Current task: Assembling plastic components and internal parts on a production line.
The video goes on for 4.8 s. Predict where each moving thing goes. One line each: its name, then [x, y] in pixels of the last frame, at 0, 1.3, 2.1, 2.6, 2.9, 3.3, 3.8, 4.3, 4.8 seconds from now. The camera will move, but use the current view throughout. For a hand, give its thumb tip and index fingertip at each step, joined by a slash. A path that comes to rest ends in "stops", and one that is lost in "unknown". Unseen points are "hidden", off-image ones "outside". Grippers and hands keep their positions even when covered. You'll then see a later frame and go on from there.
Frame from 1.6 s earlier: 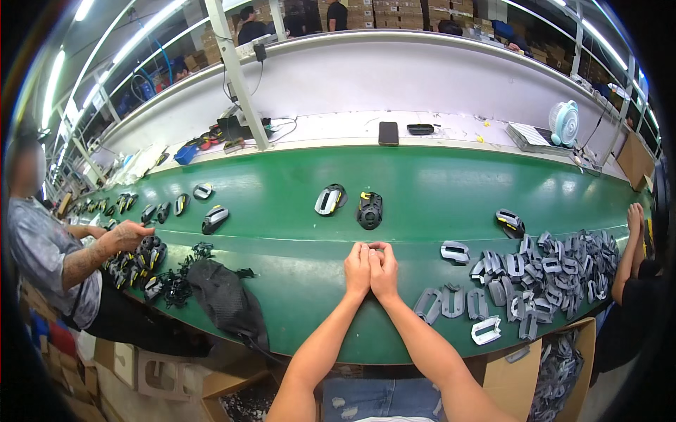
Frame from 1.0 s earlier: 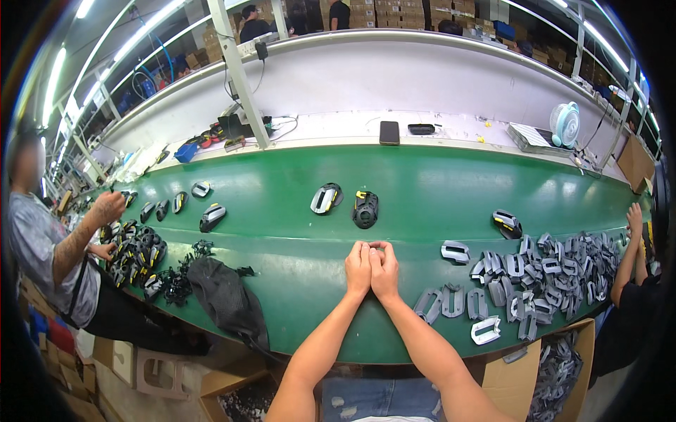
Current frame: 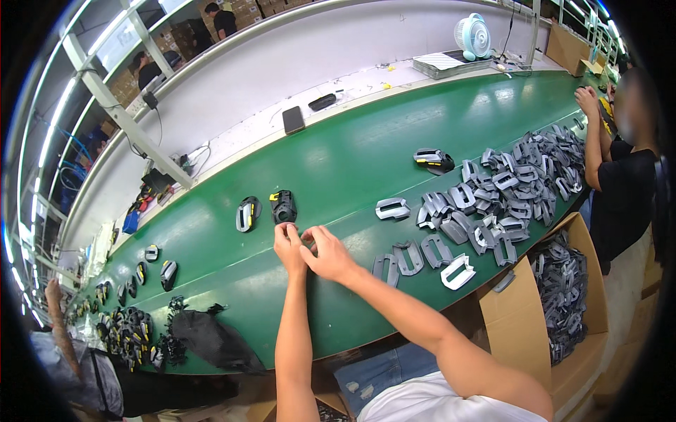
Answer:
left hand: [291, 225]/[293, 226] [298, 233]/[307, 240] [309, 236]/[313, 247] [309, 236]/[317, 247] [308, 236]/[313, 243] [304, 237]/[302, 238] stops
right hand: [305, 248]/[308, 237] [306, 247]/[314, 230] [316, 235]/[323, 243] [311, 239]/[319, 245] [313, 235]/[318, 240] stops

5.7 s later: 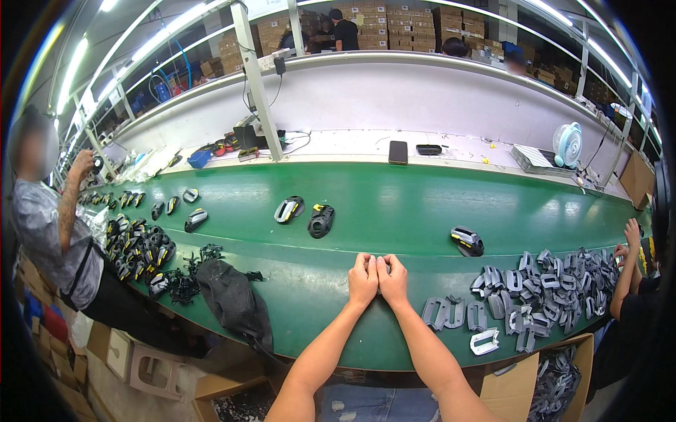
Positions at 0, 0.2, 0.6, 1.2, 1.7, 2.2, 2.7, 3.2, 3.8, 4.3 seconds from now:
black plastic mouse shell with yellow buttons: [321, 220] [321, 220] [321, 220] [321, 220] [309, 215] [365, 243] [363, 260] [375, 265] [382, 274] [377, 270]
left hand: [375, 258]/[373, 258] [375, 258]/[373, 258] [375, 259]/[373, 259] [369, 238]/[365, 241] [323, 219]/[298, 212] [369, 247]/[365, 240] [365, 247]/[368, 245] [371, 253]/[377, 252] [379, 259]/[387, 259] [378, 259]/[377, 258]
right hand: [382, 258]/[384, 262] [382, 258]/[384, 262] [383, 259]/[384, 264] [383, 259]/[384, 258] [376, 262]/[378, 258] [392, 252]/[390, 251] [393, 254]/[392, 253] [394, 249]/[392, 243] [399, 250]/[400, 246] [388, 253]/[382, 250]

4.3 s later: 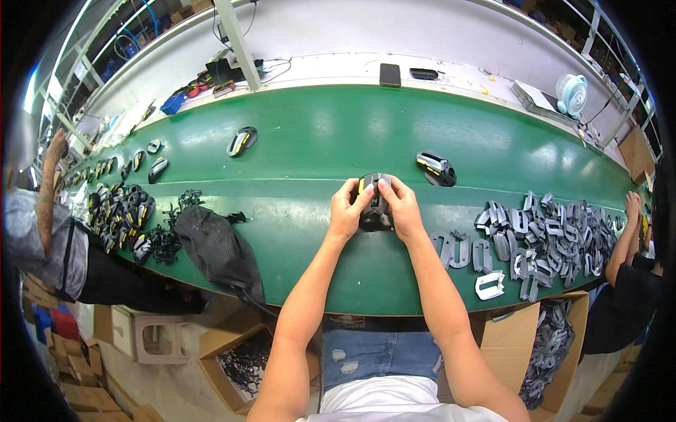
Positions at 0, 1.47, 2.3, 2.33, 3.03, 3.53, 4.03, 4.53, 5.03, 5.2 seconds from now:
black plastic mouse shell with yellow buttons: [374, 200] [365, 207] [366, 217] [366, 216] [363, 214] [366, 215] [362, 207] [366, 204] [364, 191] [363, 191]
gray slotted plastic cover: [375, 190] [367, 199] [369, 210] [370, 208] [364, 204] [367, 201] [365, 185] stops
left hand: [372, 187]/[371, 186] [364, 182]/[362, 195] [369, 189]/[365, 203] [370, 189]/[366, 202] [362, 181]/[364, 199] [365, 182]/[367, 195] [357, 180]/[360, 188] [363, 184]/[363, 187] [366, 186]/[363, 181] [366, 186]/[363, 182]
right hand: [384, 181]/[376, 178] [375, 188]/[369, 191] [377, 188]/[368, 203] [378, 188]/[369, 203] [373, 189]/[367, 199] [373, 189]/[368, 195] [366, 197]/[366, 190] [369, 197]/[368, 189] stops

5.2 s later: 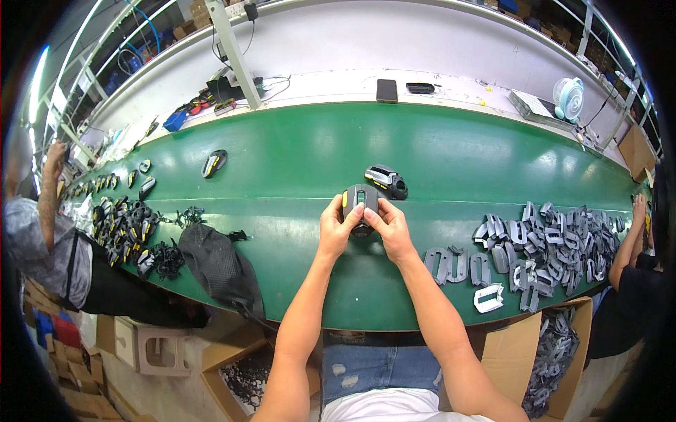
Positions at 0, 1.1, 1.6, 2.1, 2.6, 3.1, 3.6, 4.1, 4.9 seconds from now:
black plastic mouse shell with yellow buttons: [360, 210] [362, 218] [363, 223] [362, 222] [363, 224] [364, 227] [364, 231] [363, 229] [362, 221]
gray slotted plastic cover: [361, 200] [363, 212] [363, 218] [362, 218] [363, 221] [364, 225] [364, 229] [363, 228] [363, 217]
left hand: [363, 205]/[361, 200] [356, 209]/[355, 206] [352, 202]/[356, 211] [347, 205]/[352, 217] [346, 205]/[355, 217] [359, 209]/[357, 217] [359, 213]/[357, 217] [353, 205]/[353, 220] [354, 202]/[353, 211]

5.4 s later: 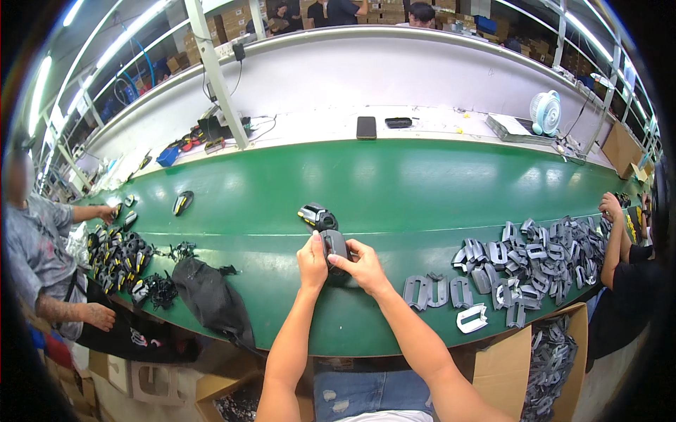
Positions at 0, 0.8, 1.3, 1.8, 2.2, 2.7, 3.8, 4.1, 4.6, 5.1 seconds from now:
black plastic mouse shell with yellow buttons: [334, 254] [345, 242] [347, 249] [345, 251] [344, 248] [341, 252] [345, 182] stops
left hand: [317, 234]/[328, 245] [334, 236]/[338, 228] [334, 234]/[341, 249] [326, 237]/[340, 251] [327, 237]/[334, 251] [321, 232]/[331, 248] [336, 239]/[335, 241] [336, 239]/[335, 241] [336, 239]/[334, 242] [332, 239]/[328, 243]
right hand: [334, 258]/[337, 250] [355, 240]/[357, 229] [360, 233]/[356, 238] [362, 235]/[353, 247] [354, 240]/[352, 246] [344, 258]/[348, 264] [339, 263]/[339, 269] [339, 264]/[340, 270] [339, 265]/[337, 270] [334, 267]/[332, 267]

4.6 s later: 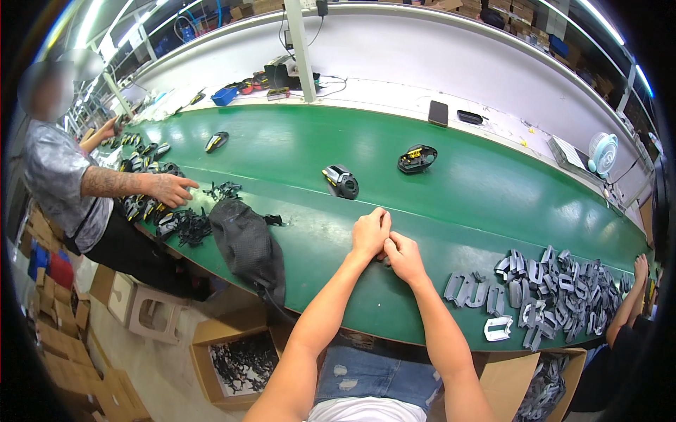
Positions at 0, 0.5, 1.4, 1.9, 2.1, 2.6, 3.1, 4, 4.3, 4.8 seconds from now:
left hand: [391, 213]/[387, 215] [387, 212]/[382, 215] [376, 208]/[373, 215] stops
right hand: [390, 239]/[385, 244] [385, 240]/[381, 240] [375, 237]/[374, 241] unknown

